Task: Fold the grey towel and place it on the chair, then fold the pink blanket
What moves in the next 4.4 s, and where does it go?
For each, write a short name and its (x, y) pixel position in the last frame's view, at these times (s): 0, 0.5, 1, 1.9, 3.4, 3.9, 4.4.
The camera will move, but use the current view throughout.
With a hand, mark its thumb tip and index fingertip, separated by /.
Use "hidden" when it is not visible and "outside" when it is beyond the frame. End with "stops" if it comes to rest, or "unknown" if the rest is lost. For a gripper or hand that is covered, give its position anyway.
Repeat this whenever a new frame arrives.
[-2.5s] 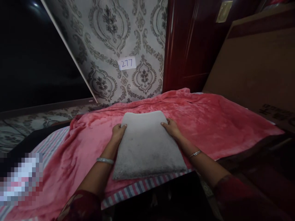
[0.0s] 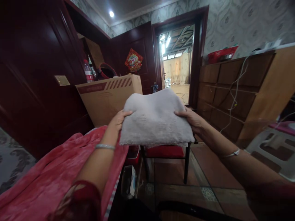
folded grey towel: (156, 120) (168, 127) (167, 127) (167, 128) hidden hidden hidden
left hand: (135, 114)/(135, 110) (149, 116)/(147, 115) (146, 117)/(143, 116) (160, 124)/(156, 112) unknown
right hand: (173, 115)/(169, 108) (182, 118)/(181, 115) (183, 117)/(184, 112) (172, 126)/(170, 111) unknown

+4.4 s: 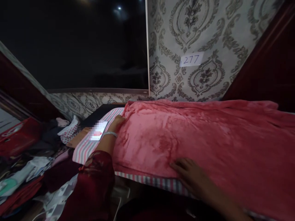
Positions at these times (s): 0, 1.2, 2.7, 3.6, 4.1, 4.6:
pink fleece blanket: (201, 144) (206, 166) (217, 132) (189, 133) (189, 132) (192, 134)
left hand: (125, 119)/(124, 120) (112, 130)/(112, 130) (130, 109)/(129, 109) (199, 125)/(197, 118) (197, 126)/(195, 119) (197, 126)/(195, 120)
right hand: (178, 175)/(169, 165) (190, 184)/(180, 184) (219, 154)/(210, 152) outside outside outside

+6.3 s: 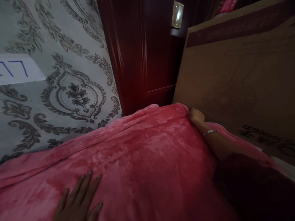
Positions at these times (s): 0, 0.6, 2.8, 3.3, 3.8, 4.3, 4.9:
pink fleece blanket: (115, 178) (118, 180) outside outside outside outside outside
right hand: (188, 114)/(190, 114) (192, 115)/(195, 116) (195, 141)/(192, 129) unknown

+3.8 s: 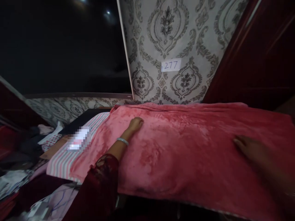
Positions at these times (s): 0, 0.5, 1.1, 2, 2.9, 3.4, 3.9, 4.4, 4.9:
pink fleece blanket: (184, 150) (181, 148) (182, 148) (182, 148) (174, 144) (175, 142) (181, 147) stops
left hand: (143, 123)/(145, 123) (144, 122)/(144, 122) (141, 117)/(141, 117) (131, 123)/(129, 119) (106, 126)/(105, 124) (119, 120)/(118, 117) (117, 128)/(114, 124) (188, 127)/(186, 119) (176, 123)/(171, 117)

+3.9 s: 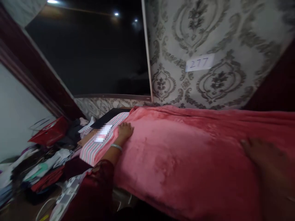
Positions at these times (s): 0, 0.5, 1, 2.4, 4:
left hand: (134, 127)/(131, 123) (217, 137)/(214, 126) (199, 130)/(194, 122) (195, 125)/(190, 119) (193, 127)/(189, 120)

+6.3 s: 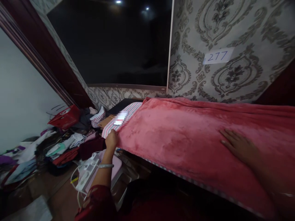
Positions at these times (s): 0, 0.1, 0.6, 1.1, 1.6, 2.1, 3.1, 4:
pink fleece blanket: (210, 141) (210, 140) (212, 144) (212, 144) (212, 144) (207, 141) (215, 144) (214, 141)
left hand: (117, 133)/(116, 133) (116, 133)/(115, 134) (169, 121)/(166, 113) (168, 115)/(162, 111) (188, 119)/(188, 115) (180, 115)/(184, 115) (178, 115)/(180, 116) (179, 110)/(181, 112)
right hand: (223, 141)/(220, 130) (222, 141)/(220, 130) (221, 140)/(219, 130) (219, 137)/(217, 128) (219, 136)/(218, 127) (212, 120)/(210, 117) (210, 122)/(207, 121) (219, 116)/(215, 118)

